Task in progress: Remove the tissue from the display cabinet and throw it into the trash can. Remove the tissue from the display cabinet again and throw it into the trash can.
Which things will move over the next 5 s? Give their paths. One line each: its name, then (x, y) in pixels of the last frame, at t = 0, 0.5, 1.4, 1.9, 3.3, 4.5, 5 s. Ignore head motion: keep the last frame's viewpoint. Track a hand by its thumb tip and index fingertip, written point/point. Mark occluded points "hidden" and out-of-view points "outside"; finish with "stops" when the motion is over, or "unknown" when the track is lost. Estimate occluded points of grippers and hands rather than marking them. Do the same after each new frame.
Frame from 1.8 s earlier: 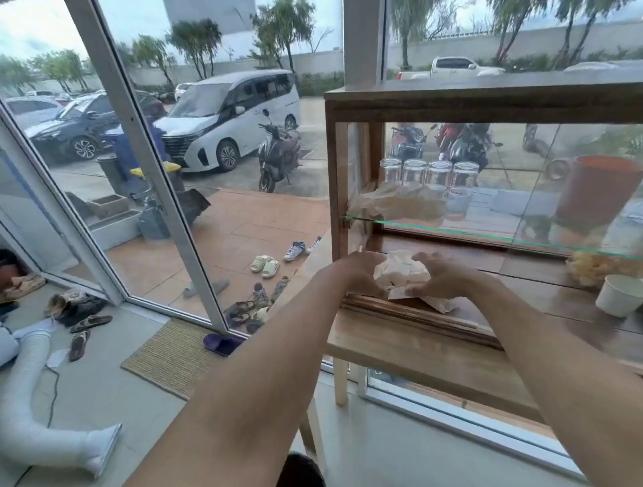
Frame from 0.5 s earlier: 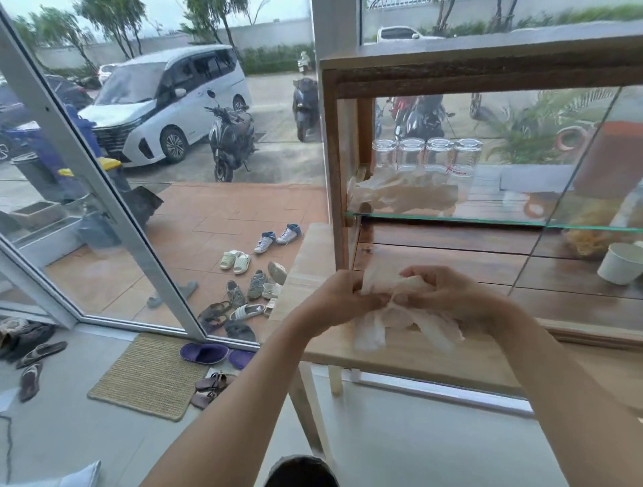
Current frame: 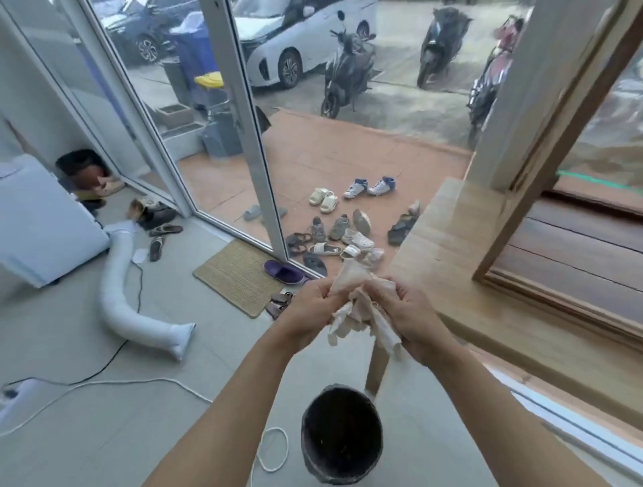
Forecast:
crumpled white tissue: (360, 299) (320, 385) (332, 425) (324, 411) stops
crumpled white tissue: (608, 161) (608, 161) (608, 161) (608, 161) (608, 161) outside outside
left hand: (356, 287)/(361, 301) (313, 392)/(319, 388) (324, 421)/(317, 430) (309, 387)/(304, 391) (492, 188)/(484, 155) (639, 174)/(628, 153) outside
right hand: (366, 283)/(360, 288) (322, 363)/(319, 379) (341, 396)/(355, 409) (329, 366)/(334, 376) (519, 172)/(528, 142) outside outside

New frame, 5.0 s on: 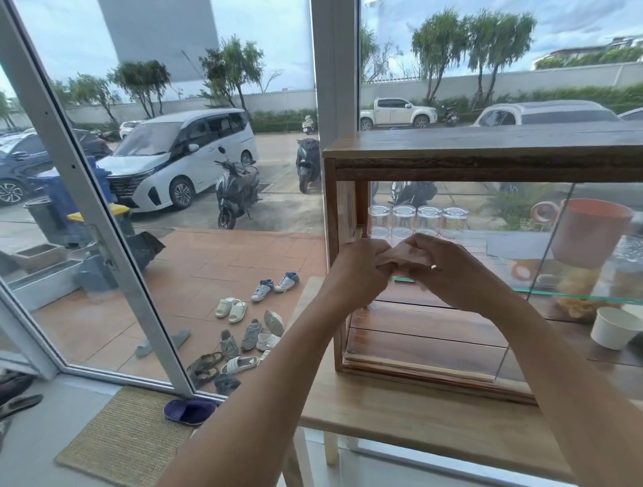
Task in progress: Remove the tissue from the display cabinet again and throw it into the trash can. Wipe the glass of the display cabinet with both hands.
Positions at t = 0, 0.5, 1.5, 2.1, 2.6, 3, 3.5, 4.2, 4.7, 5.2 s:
crumpled white tissue: (399, 258) (249, 358) outside outside outside outside outside hidden hidden hidden
left hand: (393, 262)/(387, 273) (257, 354)/(253, 361) outside outside outside outside (144, 407)/(144, 398) (303, 288)/(301, 268) (495, 270)/(498, 257) (534, 219)/(574, 237)
right hand: (395, 267)/(398, 260) (255, 360)/(257, 346) outside outside outside outside (154, 396)/(168, 363) (332, 284)/(341, 251) (571, 269)/(596, 237) (588, 251)/(623, 206)

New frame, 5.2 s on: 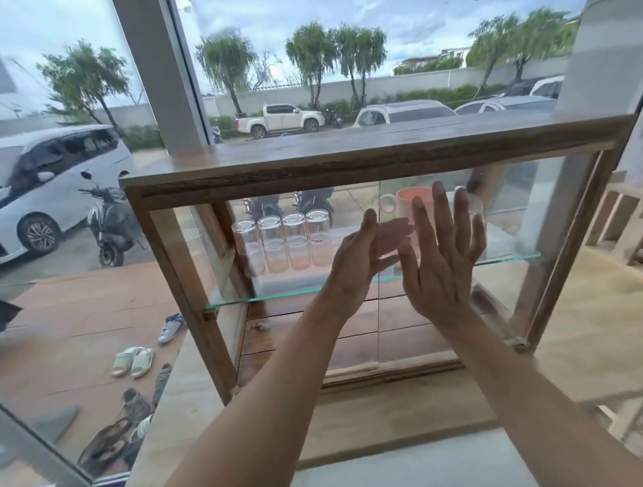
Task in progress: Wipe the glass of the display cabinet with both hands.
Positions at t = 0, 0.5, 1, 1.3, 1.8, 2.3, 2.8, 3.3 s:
sliding glass cabinet door: (472, 261) (456, 263) (316, 286) (301, 290) stops
left hand: (367, 215)/(402, 225) (370, 249)/(384, 241) (245, 266)/(248, 263) (244, 291)/(198, 246) (307, 316)/(268, 229) (298, 318)/(261, 231) (284, 319)/(244, 233) (265, 310)/(225, 235)
right hand: (410, 236)/(423, 194) (407, 236)/(424, 193) (405, 237)/(423, 192) (370, 254)/(388, 210) (311, 306)/(314, 223) (308, 312)/(304, 223) (294, 319)/(292, 229) (269, 316)/(274, 231)

